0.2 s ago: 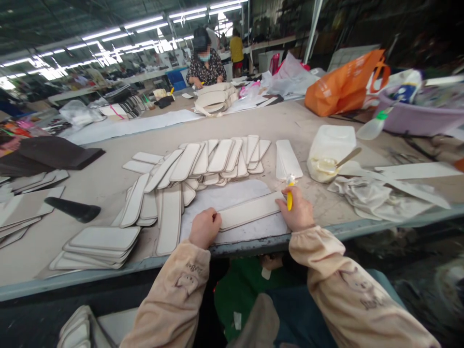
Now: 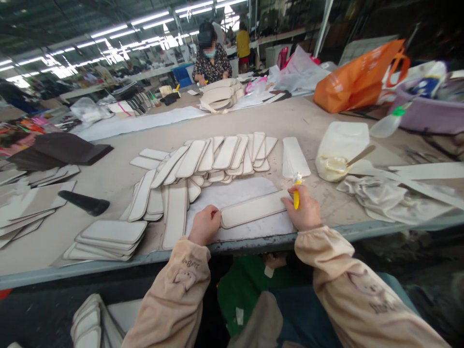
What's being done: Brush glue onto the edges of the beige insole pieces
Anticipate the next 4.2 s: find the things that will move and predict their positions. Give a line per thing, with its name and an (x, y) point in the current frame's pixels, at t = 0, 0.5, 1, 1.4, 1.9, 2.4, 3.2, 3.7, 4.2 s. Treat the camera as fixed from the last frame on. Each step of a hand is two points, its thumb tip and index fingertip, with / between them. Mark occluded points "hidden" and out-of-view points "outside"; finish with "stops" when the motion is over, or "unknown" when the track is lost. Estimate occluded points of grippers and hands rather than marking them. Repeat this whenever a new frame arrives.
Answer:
yellow glue brush: (297, 195) (296, 196) (294, 197) (288, 197) (278, 205) (297, 196) (331, 179) (339, 185) (346, 181)
thin off-white insole strip: (254, 208) (253, 208) (252, 208) (249, 210) (249, 210) (253, 208) (270, 204) (285, 229) (298, 227)
beige dark-edged insole piece: (254, 216) (254, 216) (254, 216) (249, 217) (249, 216) (253, 215) (270, 208) (283, 232) (294, 230)
left hand: (218, 213)/(220, 216) (222, 218)/(220, 216) (222, 217)/(220, 216) (223, 217)/(218, 216) (223, 216)/(219, 213) (220, 216)/(219, 212) (257, 213)/(251, 222) (276, 233)/(290, 248) (297, 266)/(302, 262)
right hand: (285, 198)/(290, 191) (284, 198)/(289, 191) (283, 199)/(289, 192) (280, 199)/(279, 192) (269, 210)/(272, 204) (286, 200)/(291, 191) (304, 181)/(327, 179) (311, 177)/(331, 178) (319, 180)/(338, 179)

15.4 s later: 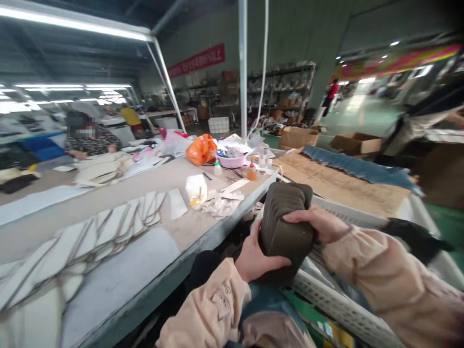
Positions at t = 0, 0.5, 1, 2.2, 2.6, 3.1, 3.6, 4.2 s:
stack of dark olive insole pieces: (284, 232) (154, 275) (131, 259) (157, 249) (154, 249) (164, 244) (162, 245) (146, 244)
left hand: (287, 262)/(267, 219) (132, 264)/(155, 255) (110, 266)/(131, 249) unknown
right hand: (282, 218)/(277, 211) (112, 228)/(119, 233) (129, 271)/(128, 230) (156, 257)/(148, 248) (158, 256)/(147, 245) (196, 230)/(191, 209) unknown

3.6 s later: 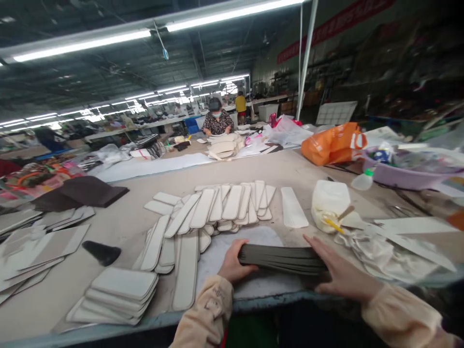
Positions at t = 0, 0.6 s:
stack of dark olive insole pieces: (283, 258) (262, 241)
left hand: (256, 269)/(250, 243) (238, 249)/(241, 239)

